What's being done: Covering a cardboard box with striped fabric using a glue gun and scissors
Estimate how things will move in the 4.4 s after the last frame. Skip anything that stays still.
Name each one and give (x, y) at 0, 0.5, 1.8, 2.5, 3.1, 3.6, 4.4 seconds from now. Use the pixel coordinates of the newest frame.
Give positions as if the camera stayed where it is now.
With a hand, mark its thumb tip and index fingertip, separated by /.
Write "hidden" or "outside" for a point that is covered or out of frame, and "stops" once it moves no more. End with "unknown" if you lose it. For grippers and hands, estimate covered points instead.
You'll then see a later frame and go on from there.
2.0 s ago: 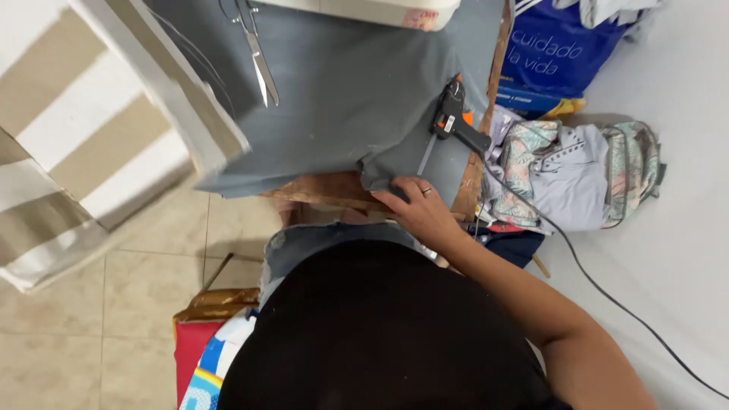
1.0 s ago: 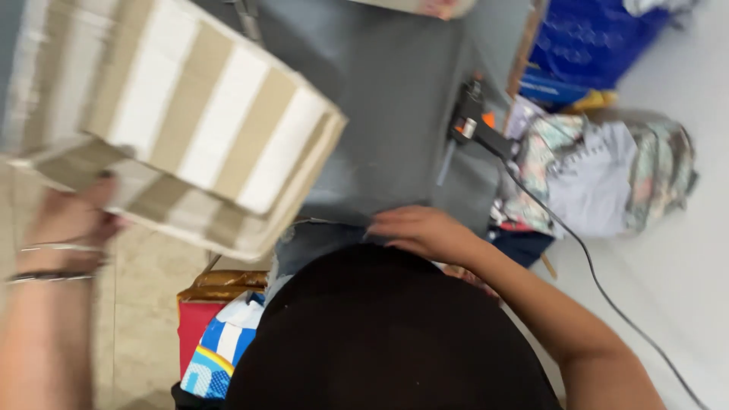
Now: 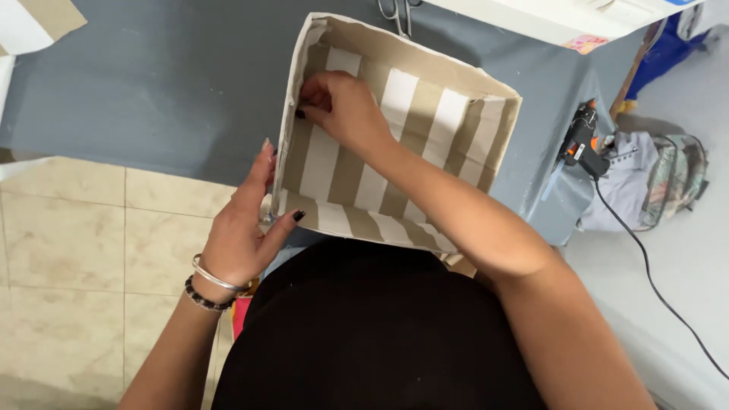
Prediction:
tangle of loose threads: hidden hidden (533, 267) (516, 245) (483, 242) (491, 269) (472, 336)
left hand: (289, 215)/(260, 150) (286, 206)/(243, 162) (66, 230)/(83, 231) (235, 204)/(236, 184) (121, 253)/(113, 229) (188, 284)/(190, 273) (488, 376)/(492, 364)
right hand: (308, 113)/(302, 102) (330, 188)/(328, 188) (552, 286)/(542, 278) (538, 246)/(527, 248) (492, 237)/(480, 211) (508, 277)/(508, 266) (483, 368)/(468, 341)

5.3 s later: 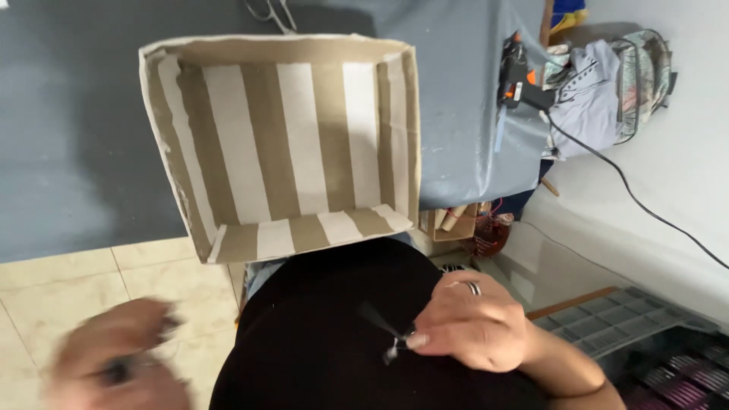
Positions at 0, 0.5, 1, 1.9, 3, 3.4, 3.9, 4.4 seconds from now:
tangle of loose threads: (394, 345) (460, 279) (291, 356) outside outside outside outside hidden
right hand: (445, 346)/(415, 339) (480, 282)/(475, 276) (320, 359)/(317, 348) outside outside outside outside (120, 196)/(141, 140)

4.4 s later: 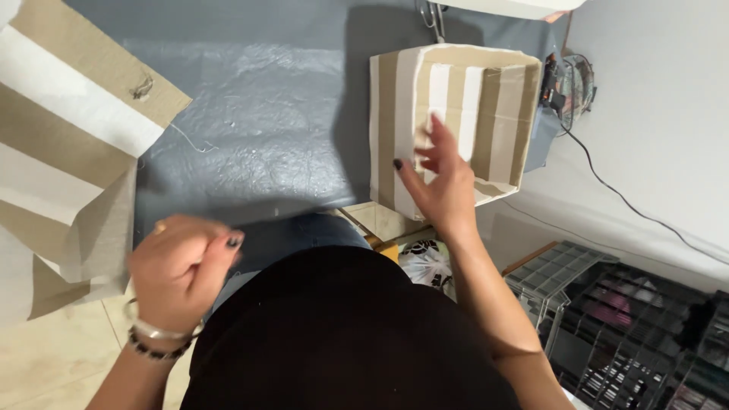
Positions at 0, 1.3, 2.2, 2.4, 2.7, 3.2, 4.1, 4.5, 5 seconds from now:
striped fabric-covered cardboard box: (453, 128) (534, 183) (611, 211) (596, 175) (500, 127) (476, 120) (474, 125) (459, 128) (459, 128)
metal scissors: (434, 22) (420, 67) outside outside outside outside outside outside outside
long white thread strands: hidden outside outside outside outside (620, 109) outside outside outside
left hand: (235, 236)/(228, 251) (410, 116)/(434, 102) (482, 89)/(494, 43) (536, 144)/(541, 95) (474, 113)/(454, 59) (401, 90)/(397, 86) (445, 51)/(430, 5) (452, 42)/(437, 27) (440, 81)/(447, 74)
right hand: (403, 166)/(434, 122) (673, 220)/(665, 185) (718, 242)/(699, 210) (654, 203)/(643, 181) (553, 148)/(548, 136) (546, 117)/(548, 106) outside/(505, 2) (565, 58)/(550, 37) outside

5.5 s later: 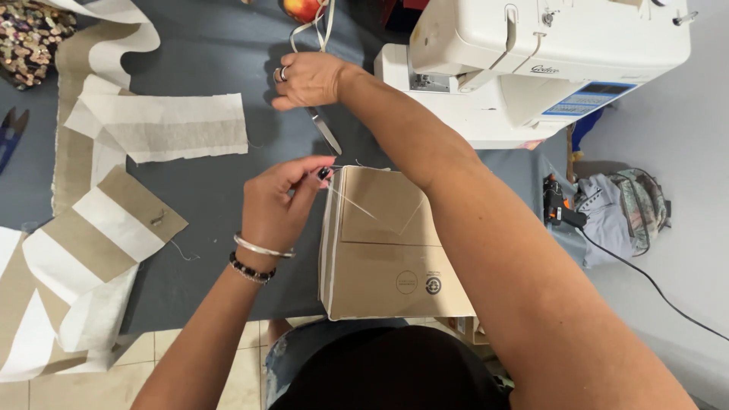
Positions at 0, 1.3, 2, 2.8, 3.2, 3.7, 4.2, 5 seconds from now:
metal scissors: (316, 116) outside (485, 347) (403, 166) (404, 155) (375, 194) (550, 181) (478, 182)
long white thread strands: (344, 196) (482, 182) (419, 167) (373, 167) (365, 147) (349, 175) hidden hidden
left hand: (314, 172)/(332, 162) (360, 121)/(377, 125) (355, 102)/(372, 107) (351, 95)/(368, 99) (340, 96)/(360, 100) (333, 107)/(353, 110) (328, 144)/(317, 140) (425, 146)/(407, 154)
right hand: (289, 86)/(288, 96) (509, 409)/(480, 392) (516, 390)/(495, 372) (418, 199)/(441, 167) (430, 188)/(436, 154) (396, 217)/(394, 183) (533, 212)/(555, 201) (488, 219)/(499, 185)

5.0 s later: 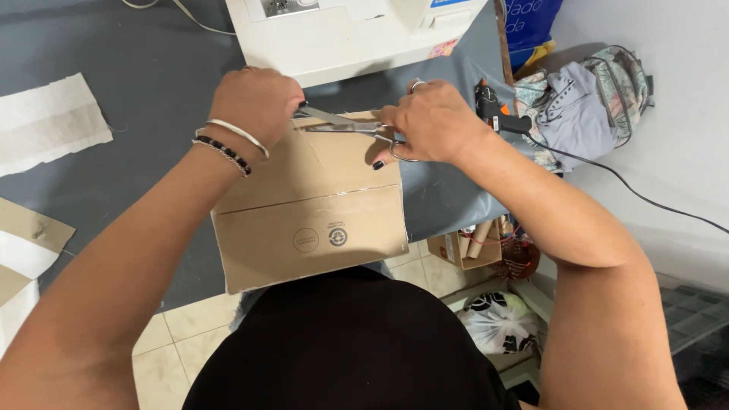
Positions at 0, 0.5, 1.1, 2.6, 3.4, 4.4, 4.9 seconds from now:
striped fabric-covered cardboard box: (308, 202) (308, 202) (308, 202) (267, 223) (228, 215) (227, 225) (226, 221)
metal scissors: (360, 126) (362, 120) (478, 160) hidden (432, 172) stops
left hand: (298, 98)/(282, 112) (299, 101)/(298, 118) outside (148, 329)/(85, 262) (63, 313)/(107, 241) (99, 217)/(49, 177) (300, 157)/(307, 170)
right hand: (380, 166)/(392, 123) (381, 156)/(401, 122) (453, 198)/(457, 200) (356, 253)/(358, 234) (365, 217)/(338, 219) (306, 178)/(318, 164) (312, 185)/(322, 189)

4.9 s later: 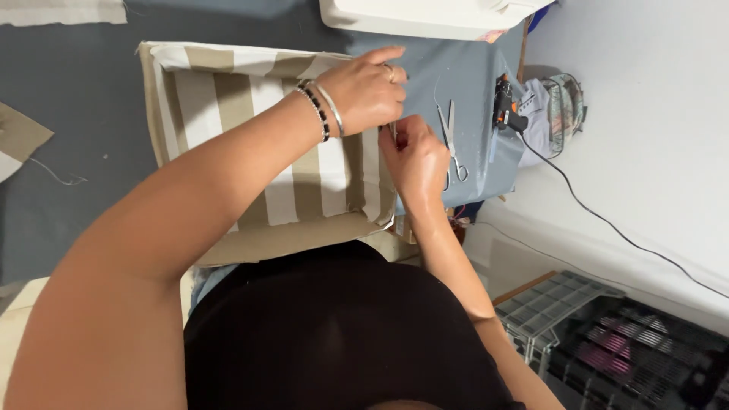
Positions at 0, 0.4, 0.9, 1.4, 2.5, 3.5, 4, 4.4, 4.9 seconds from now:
striped fabric-covered cardboard box: (271, 154) (275, 161) (279, 163) (275, 157) (266, 150) (261, 172) (257, 174) (250, 175) (250, 175)
left hand: (378, 100)/(383, 116) (368, 91)/(375, 113) (396, 115)/(377, 113) (372, 107)/(373, 123) (328, 207)/(327, 209) (355, 211)/(352, 216) (363, 222)/(352, 219) (361, 254)/(354, 221) (360, 247)/(356, 223)
right hand: (389, 133)/(402, 139) (389, 143)/(390, 128) (390, 143)/(391, 148) (389, 166)/(398, 172) (391, 196)/(395, 172) (391, 176)/(383, 168) (390, 175)/(383, 166) stops

